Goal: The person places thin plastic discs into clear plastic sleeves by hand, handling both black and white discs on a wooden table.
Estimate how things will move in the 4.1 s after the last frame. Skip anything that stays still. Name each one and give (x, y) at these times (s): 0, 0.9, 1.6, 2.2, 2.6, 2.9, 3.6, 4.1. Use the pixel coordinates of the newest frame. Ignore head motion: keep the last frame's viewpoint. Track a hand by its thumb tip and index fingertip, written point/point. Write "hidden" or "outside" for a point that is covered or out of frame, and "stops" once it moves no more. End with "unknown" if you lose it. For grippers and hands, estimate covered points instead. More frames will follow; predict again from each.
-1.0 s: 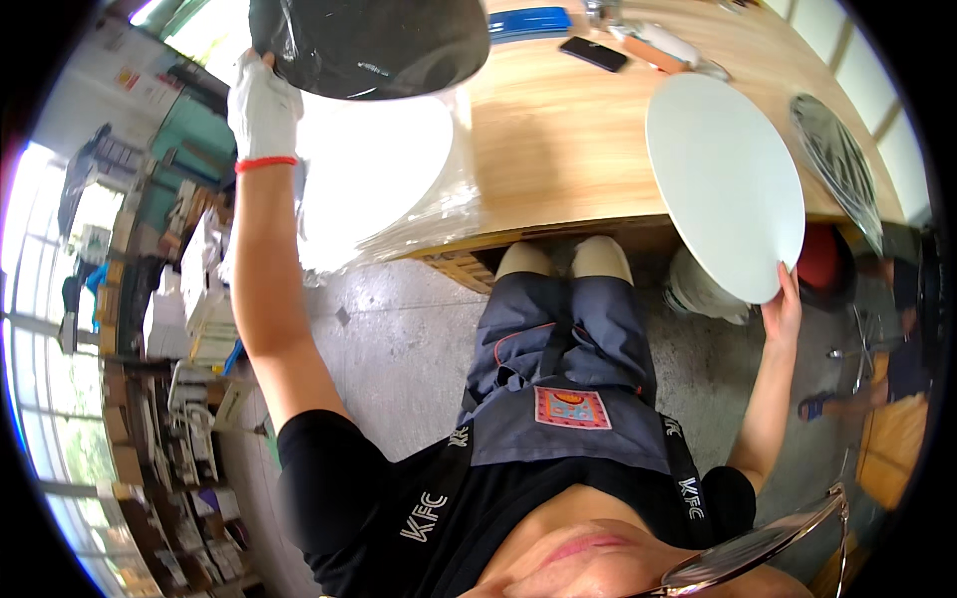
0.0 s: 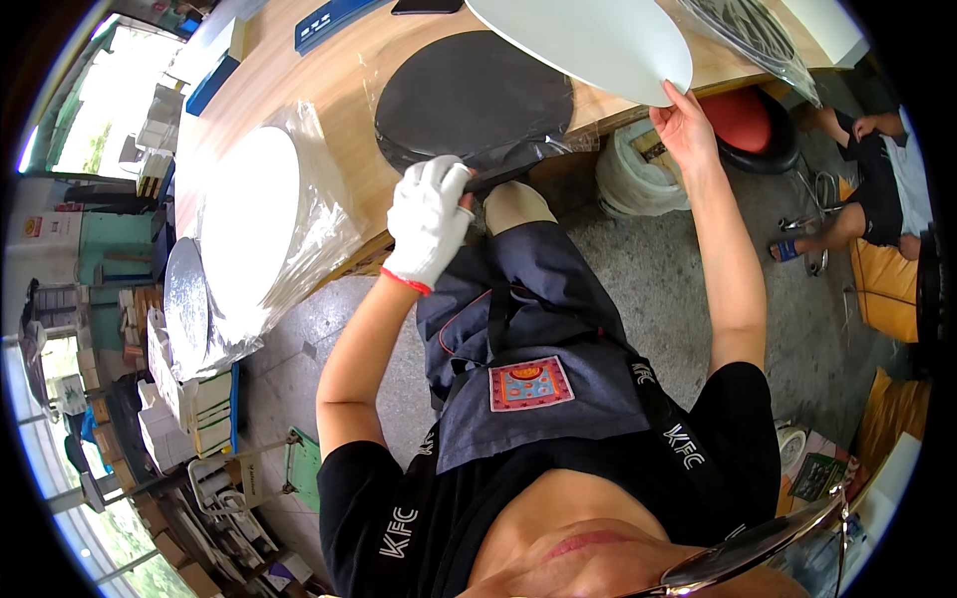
black disc in clear plastic sleeve: (474, 102) (469, 108) (477, 105) (475, 99) (477, 99) (471, 103) (502, 108) (476, 118)
white plastic disc: (591, 30) (577, 33) (580, 31) (574, 32) (582, 43) (622, 10) (603, 292) (586, 223)
left hand: (464, 198)/(468, 176) (497, 194)/(494, 163) (469, 154)/(469, 149) (476, 171)/(472, 170) (476, 179)/(480, 166) (445, 180)/(449, 165) (489, 135)/(482, 132) (465, 182)/(465, 168)
right hand: (667, 84)/(666, 74) (556, 155)/(562, 135) (611, 63)/(612, 47) (583, 8)/outside outside/(509, 3) outside (713, 272)/(693, 247) (673, 270)/(666, 252)

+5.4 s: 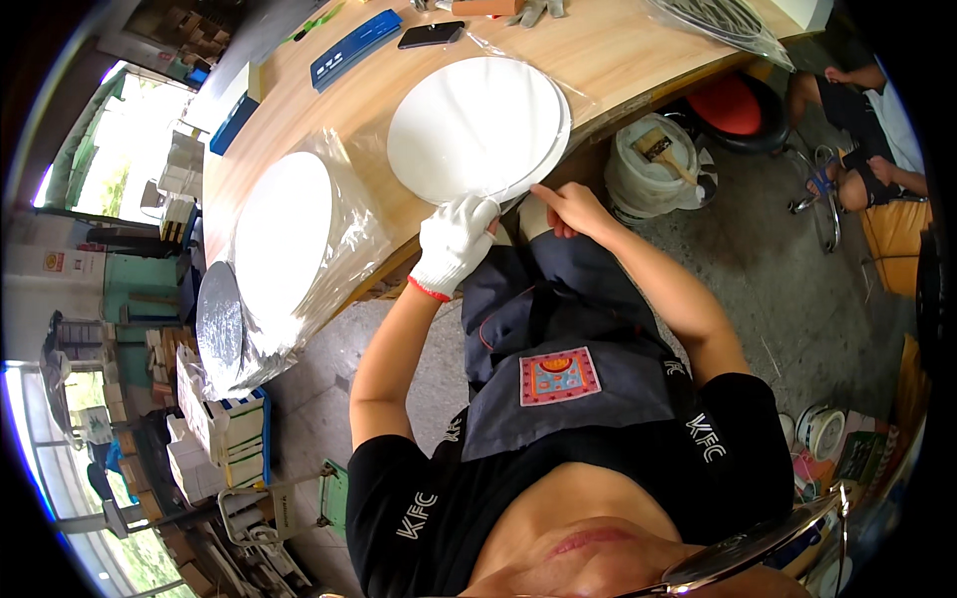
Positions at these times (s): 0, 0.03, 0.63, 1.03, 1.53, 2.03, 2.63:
black disc in clear plastic sleeve: (478, 141) (479, 140) (467, 142) (469, 139) (477, 109) (486, 135) (481, 133)
white plastic disc: (477, 130) (476, 130) (458, 137) (461, 131) hidden hidden hidden
left hand: (492, 214)/(488, 216) (493, 214)/(487, 216) (503, 258)/(497, 204) (462, 204)/(471, 192) (416, 35)/(414, 7) (475, 192)/(470, 164) (484, 240)/(480, 232)
right hand: (535, 196)/(543, 212) (536, 199)/(542, 216) (545, 168)/(529, 189) (562, 169)/(565, 154) (513, 80)/(496, 39) (537, 226)/(527, 222) (578, 160)/(582, 152)

